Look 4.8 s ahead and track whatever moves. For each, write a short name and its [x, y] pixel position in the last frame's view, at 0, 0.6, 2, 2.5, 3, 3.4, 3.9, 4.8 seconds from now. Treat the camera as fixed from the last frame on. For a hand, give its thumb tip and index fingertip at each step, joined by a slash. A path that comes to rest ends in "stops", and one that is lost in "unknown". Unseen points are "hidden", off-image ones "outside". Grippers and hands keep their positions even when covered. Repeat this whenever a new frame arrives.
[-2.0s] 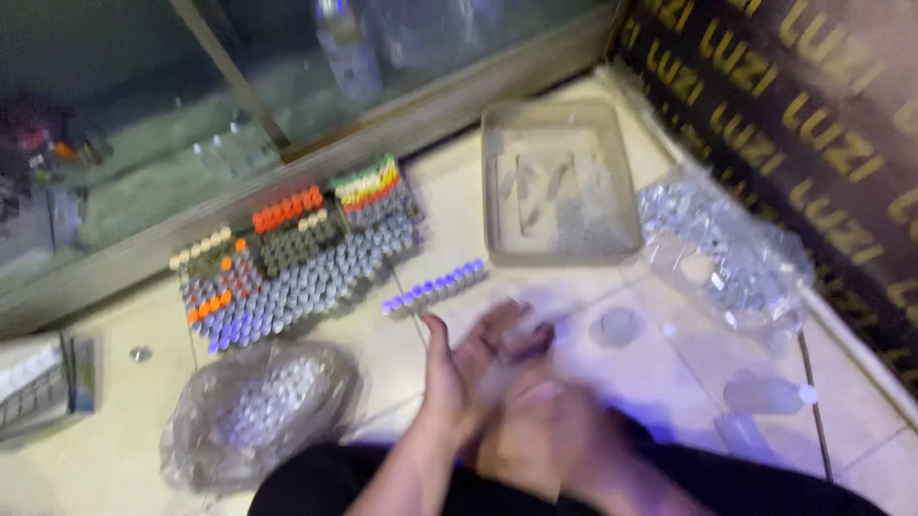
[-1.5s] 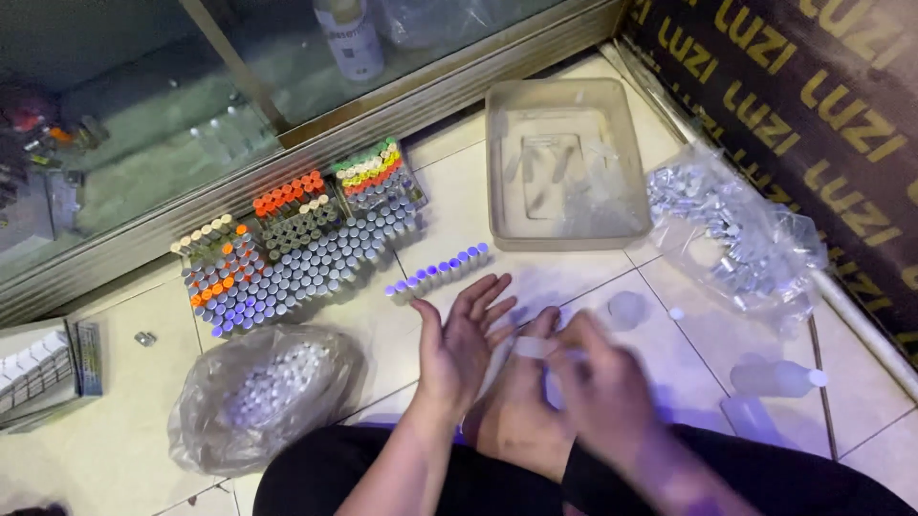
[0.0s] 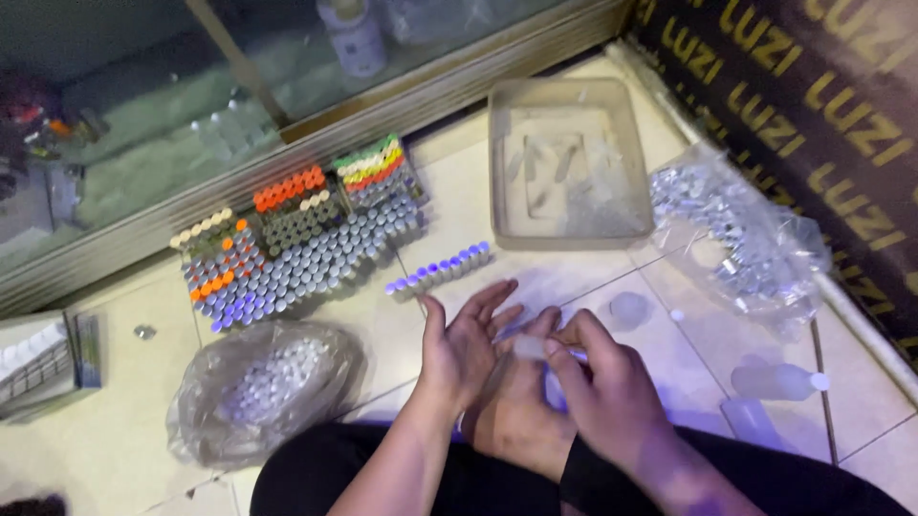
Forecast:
small frosted glass roller vial: [531, 347] [545, 328] [639, 345] [568, 323] [529, 363] [499, 359] [485, 372] [534, 353]
silver vial cap: [571, 354] [591, 330] [716, 363] [626, 318] [574, 338] [547, 353] [508, 375] [556, 343]
left hand: [424, 299]/[508, 285] [511, 337]/[539, 310] [421, 294]/[486, 289] [434, 305]/[514, 296] [432, 301]/[524, 302] [427, 293]/[508, 280] [434, 304]/[520, 297] [535, 353]/[530, 376]
right hand: [518, 374]/[516, 360] [564, 338]/[567, 323] [631, 331]/[641, 308] [582, 333]/[599, 324] [539, 343]/[549, 343] [535, 379]/[533, 384] [535, 365]/[503, 347] [566, 356]/[551, 343]

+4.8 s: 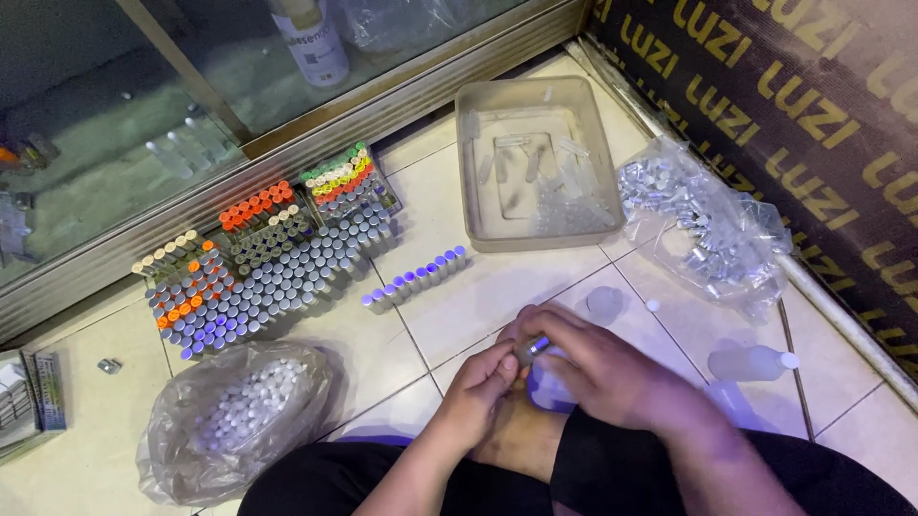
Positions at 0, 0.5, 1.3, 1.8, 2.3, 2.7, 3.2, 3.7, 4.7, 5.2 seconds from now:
small frosted glass roller vial: [516, 357] [511, 345] [469, 336] [486, 323] [499, 335] [505, 354] [509, 357] [507, 354] [333, 318] [369, 303]
silver vial cap: [536, 345] [614, 300] [532, 420] [553, 379] [573, 313] [531, 338] [540, 341] [535, 342] [332, 309] [365, 295]
left hand: [517, 357]/[515, 380] [503, 352]/[524, 358] [484, 336]/[486, 327] [483, 334]/[502, 327] [508, 345]/[508, 338] [524, 356]/[525, 345] [531, 365]/[531, 351] [530, 362]/[526, 348] [285, 312]/[272, 303] [296, 303]/[287, 299]
right hand: [548, 358]/[531, 346] [587, 311]/[573, 303] [499, 410]/[478, 316] [522, 368]/[499, 305] [567, 319]/[560, 310] [539, 341]/[523, 326] [544, 333]/[558, 346] [538, 337]/[543, 347] [337, 319]/[341, 305] [368, 307]/[366, 294]

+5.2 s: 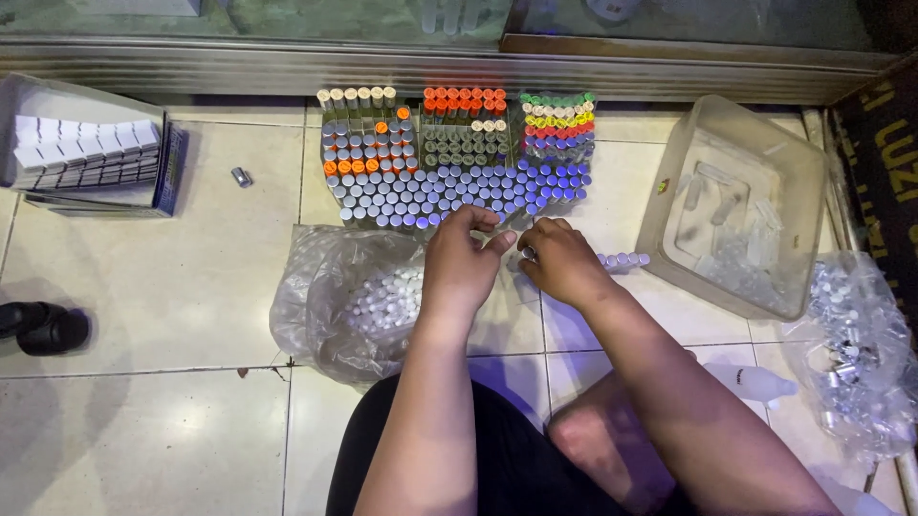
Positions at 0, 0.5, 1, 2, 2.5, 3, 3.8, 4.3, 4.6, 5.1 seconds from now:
small clear glass vial: hidden hidden hidden hidden hidden [836, 255] [690, 371] [704, 364] [687, 357] [685, 360]
translucent plastic squeeze bottle: [749, 383] [749, 383] [749, 383] [749, 383] [749, 383] [749, 383] [749, 383] [749, 383] [749, 383] [818, 377]
left hand: [511, 235]/[496, 225] [516, 222]/[504, 218] [700, 357]/[718, 306] [636, 291]/[626, 330] [617, 283]/[599, 317] [661, 303]/[645, 330] [701, 362]/[709, 378] [714, 379]/[708, 379] [696, 372]/[691, 367] [697, 375]/[694, 368]
right hand: [524, 266]/[524, 250] [572, 267]/[573, 251] [717, 407]/[708, 331] [834, 289]/[818, 294] [756, 250]/[718, 233] [815, 257]/[813, 236] [867, 426]/[857, 406] [812, 421]/[813, 394] [735, 404]/[763, 356] [804, 385]/[819, 361]

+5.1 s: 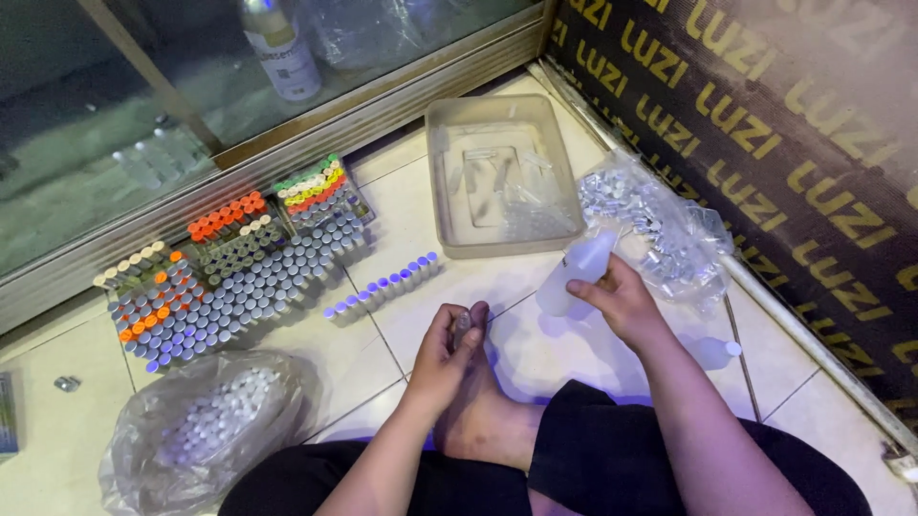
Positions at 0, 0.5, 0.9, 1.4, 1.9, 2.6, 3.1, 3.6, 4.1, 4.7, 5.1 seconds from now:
small clear glass vial: [460, 325] [462, 331] [468, 333] [472, 336] [474, 337] [476, 338] [482, 340] [482, 341] [483, 341] [487, 342] [491, 346]
translucent plastic squeeze bottle: [577, 275] [578, 276] [548, 292] [523, 299] [527, 297] [528, 297] [528, 298] [528, 299] [530, 299] [537, 299] [537, 301]
left hand: [475, 331]/[471, 327] [479, 328]/[478, 327] [487, 332]/[488, 336] [494, 338]/[485, 339] [496, 338]/[486, 341] [499, 341]/[485, 345] [501, 344]/[499, 332] [502, 345]/[498, 336] [504, 345]/[500, 340] [510, 345]/[502, 345] [513, 348]/[503, 348]
right hand: [571, 287]/[577, 261] [567, 297]/[575, 257] [532, 323]/[539, 253] [523, 318]/[503, 285] [529, 315]/[502, 291] [540, 309]/[501, 295] [533, 311]/[503, 295] [534, 309]/[503, 297] stops

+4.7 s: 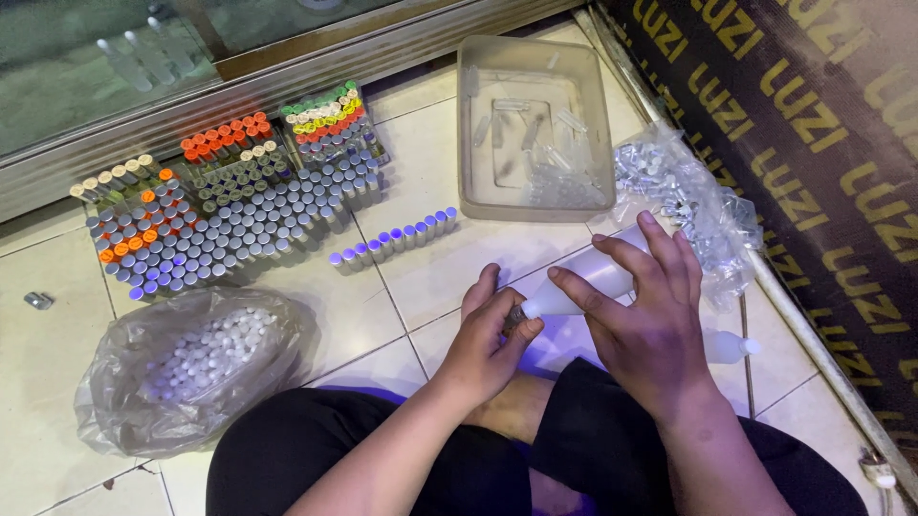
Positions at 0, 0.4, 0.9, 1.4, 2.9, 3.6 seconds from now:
translucent plastic squeeze bottle: [588, 278] [591, 281] [592, 279] [592, 275] [583, 275] [613, 284]
left hand: [539, 321]/[529, 320] [541, 325]/[529, 323] [542, 325]/[536, 316] [543, 325]/[534, 323] [544, 347]/[520, 336] [538, 317]/[531, 320]
right hand: [583, 287]/[554, 276] [587, 290]/[556, 277] [588, 288]/[558, 273] [592, 286]/[552, 274] [596, 288]/[525, 291] [597, 303]/[611, 262]

